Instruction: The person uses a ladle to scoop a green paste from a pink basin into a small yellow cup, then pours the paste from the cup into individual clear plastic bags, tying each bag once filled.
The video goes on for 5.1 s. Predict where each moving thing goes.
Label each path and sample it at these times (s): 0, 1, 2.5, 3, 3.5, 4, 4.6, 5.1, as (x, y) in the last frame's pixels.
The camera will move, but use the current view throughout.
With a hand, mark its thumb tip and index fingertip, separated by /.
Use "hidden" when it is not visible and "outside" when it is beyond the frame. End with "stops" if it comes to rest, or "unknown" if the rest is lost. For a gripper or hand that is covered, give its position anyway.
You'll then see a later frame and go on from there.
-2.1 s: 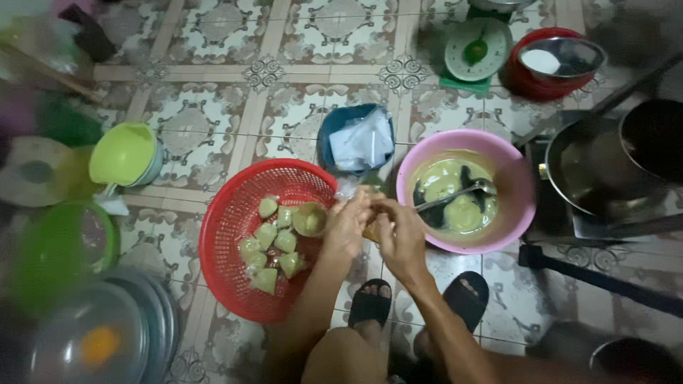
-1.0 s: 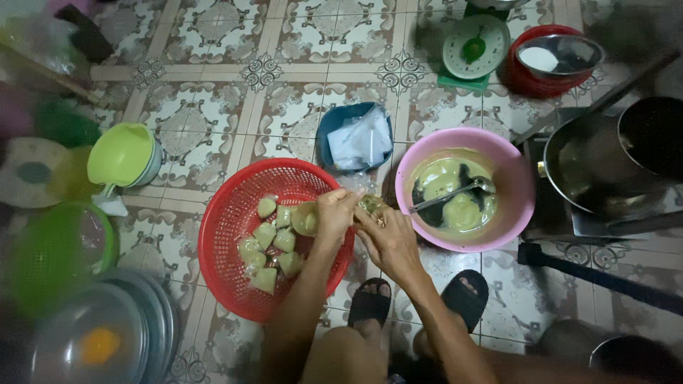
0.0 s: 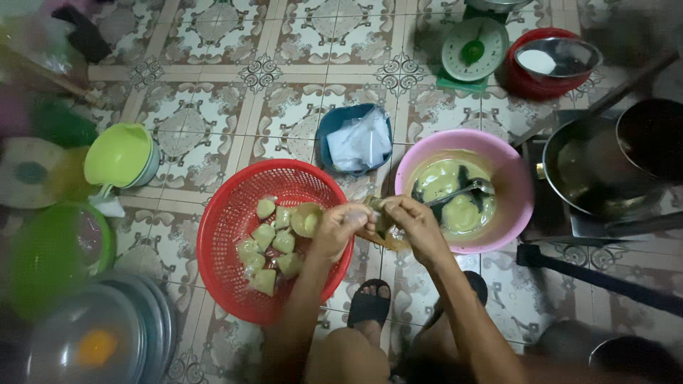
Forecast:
small clear bag of green paste: (381, 218) (386, 223) (290, 267) stops
yellowish plastic measuring cup: (307, 220) (307, 220) (307, 220) (307, 220) (311, 213) (308, 192) (388, 160) (388, 156)
metal ladle: (459, 192) (459, 192) (459, 192) (459, 192) (459, 184) (467, 178) (498, 178) (480, 164)
left hand: (369, 216)/(372, 210) (377, 234)/(377, 219) (325, 250)/(321, 249) (325, 232)/(320, 235) (327, 234)/(317, 234) (306, 222)/(304, 221) (393, 201)/(379, 192) (403, 205)/(387, 188)
right hand: (386, 206)/(379, 205) (376, 219)/(373, 215) (450, 234)/(444, 221) (412, 217)/(411, 205) (426, 220)/(421, 211) (461, 202)/(459, 197) (512, 176)/(520, 183) (489, 146)/(492, 148)

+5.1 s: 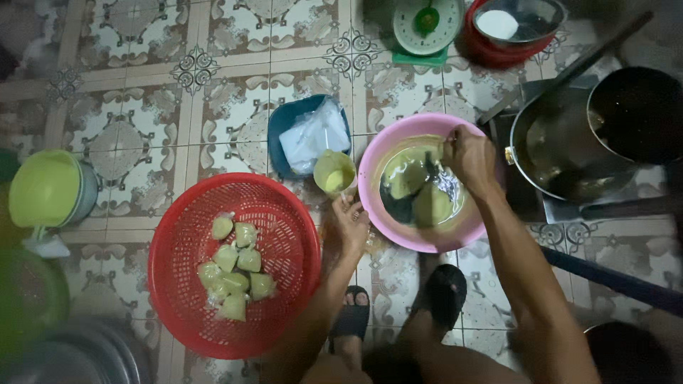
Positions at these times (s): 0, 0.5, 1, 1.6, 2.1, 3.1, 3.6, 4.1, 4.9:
yellowish plastic measuring cup: (334, 173) (335, 174) (337, 169) (343, 165) (344, 164) (342, 164) (342, 165) (344, 165) (347, 164)
metal ladle: (440, 162) (408, 163) (471, 195) (491, 201) (483, 217) (478, 218) (471, 204) (457, 179) (387, 184)
right hand: (448, 139)/(452, 140) (421, 184)/(417, 179) (491, 216)/(486, 206) (506, 222)/(503, 212) (507, 235)/(504, 227) (515, 233)/(508, 229) (517, 214)/(507, 208) (519, 186)/(500, 182) (414, 215)/(398, 206)

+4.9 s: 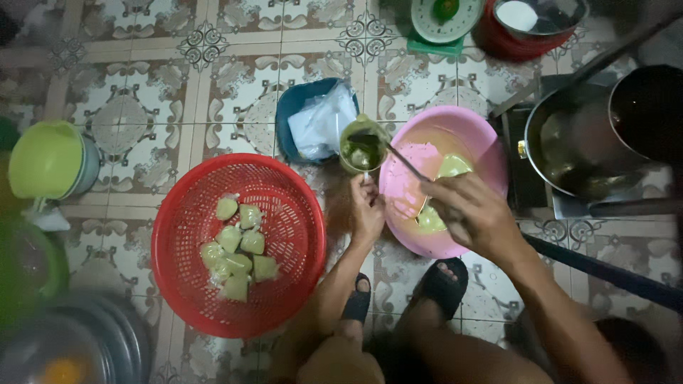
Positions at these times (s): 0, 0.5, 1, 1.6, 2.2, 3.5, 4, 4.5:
metal ladle: (408, 166) (495, 187) (489, 216) (491, 204) (492, 179) (446, 155) (479, 207) (461, 196)
left hand: (380, 195)/(365, 174) (382, 199)/(367, 177) (384, 199)/(369, 178) (385, 199)/(370, 179) (383, 201)/(370, 179) (381, 194)/(366, 173) (380, 188)/(367, 168) (356, 179)/(356, 176)
right hand: (435, 198)/(420, 188) (513, 222)/(505, 199) (522, 233)/(516, 225) (530, 222)/(529, 216) (555, 190)/(546, 186) (478, 198)/(471, 184) (484, 246)/(479, 234) (472, 265)/(475, 241)

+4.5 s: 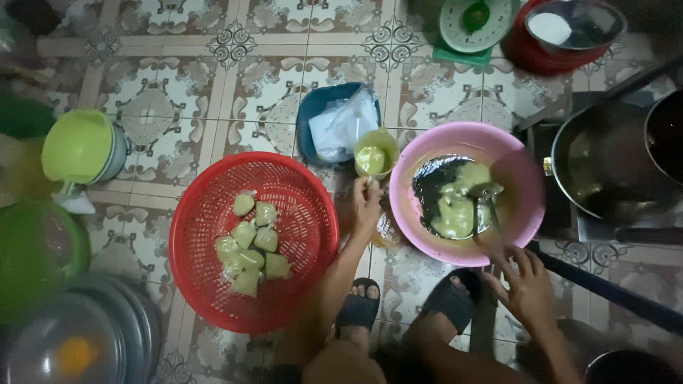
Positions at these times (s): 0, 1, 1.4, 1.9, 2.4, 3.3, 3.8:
yellowish plastic measuring cup: (375, 154) (317, 193) (291, 209) (284, 207) (274, 203) (268, 202) (252, 192)
clear plastic bag: hidden hidden (355, 119) (349, 120) (343, 119) (342, 118) (334, 111)
left hand: (372, 182)/(373, 180) (298, 216)/(303, 216) (276, 239)/(285, 244) (272, 235)/(280, 248) (263, 234)/(274, 235) (257, 233)/(268, 234) (273, 224)/(275, 224)
right hand: (486, 277)/(490, 254) (419, 196)/(423, 193) (364, 145)/(367, 143) (368, 127)/(370, 135) (364, 114)/(358, 120) (360, 109)/(364, 123) (361, 82)/(360, 82)

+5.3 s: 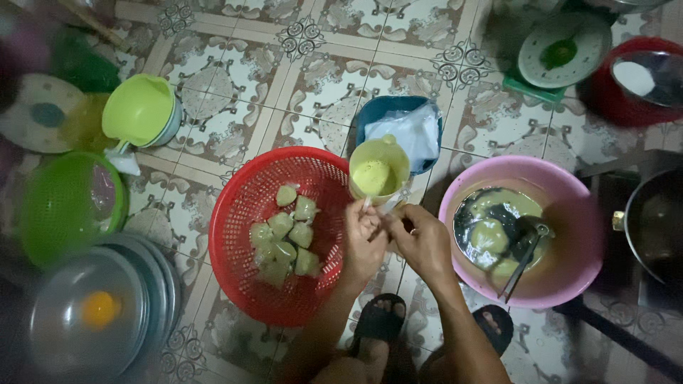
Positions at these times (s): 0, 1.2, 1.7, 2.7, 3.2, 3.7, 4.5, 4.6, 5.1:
yellowish plastic measuring cup: (379, 169) (382, 180) (401, 186) (511, 188) (530, 203) (522, 210) (560, 225) (562, 228) (569, 230)
clear plastic bag: (392, 204) (396, 224) (413, 225) (455, 227) (492, 239) (487, 237) (492, 217) (492, 219) (512, 230)
left hand: (385, 228)/(367, 199) (383, 223)/(365, 205) (408, 231)/(388, 212) (450, 226)/(468, 225) (486, 238)/(490, 245) (475, 241)/(496, 230) (472, 222)/(493, 202) (478, 215)/(495, 197) (491, 222)/(516, 207)
right hand: (389, 217)/(393, 220) (404, 233)/(414, 215) (386, 210)/(395, 211) (510, 210)/(522, 200) (506, 242)/(528, 220) (505, 248)/(524, 225) (601, 234)/(608, 209) (617, 231)/(608, 204) (602, 216)/(598, 195)

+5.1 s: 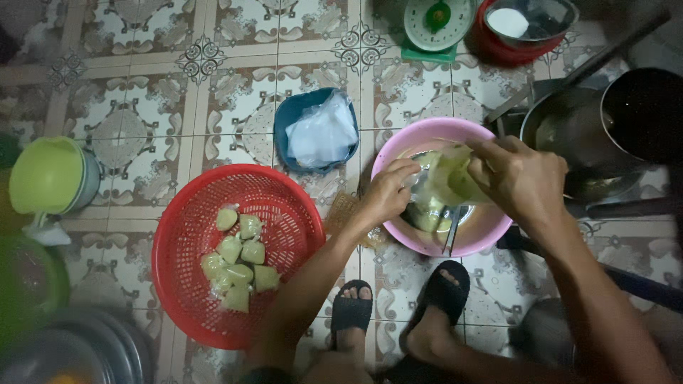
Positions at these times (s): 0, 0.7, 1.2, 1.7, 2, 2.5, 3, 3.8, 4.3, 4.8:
yellowish plastic measuring cup: (457, 176) (470, 165) (479, 160) (487, 155) (489, 152) (492, 149) (494, 143) (486, 145) (482, 146) (477, 145)
clear plastic bag: (423, 190) (425, 194) (427, 195) (429, 196) (430, 197) (432, 197) (433, 198) (425, 213) (423, 218) (422, 219)
left hand: (403, 188)/(420, 167) (409, 191)/(426, 173) (413, 192)/(431, 170) (417, 190)/(431, 169) (420, 194)/(433, 170) (425, 189)/(437, 169) (425, 190)/(440, 169) (441, 186)/(441, 172) (442, 185)/(435, 173) (440, 183)/(432, 169)
right hand: (476, 156)/(470, 137) (457, 156)/(458, 151) (460, 155)/(457, 144) (462, 157)/(460, 149) (463, 154)/(457, 139) (456, 160)/(452, 142) (452, 160)/(450, 146) (442, 167)/(443, 172) (438, 174)/(444, 182) (429, 173)/(436, 183)

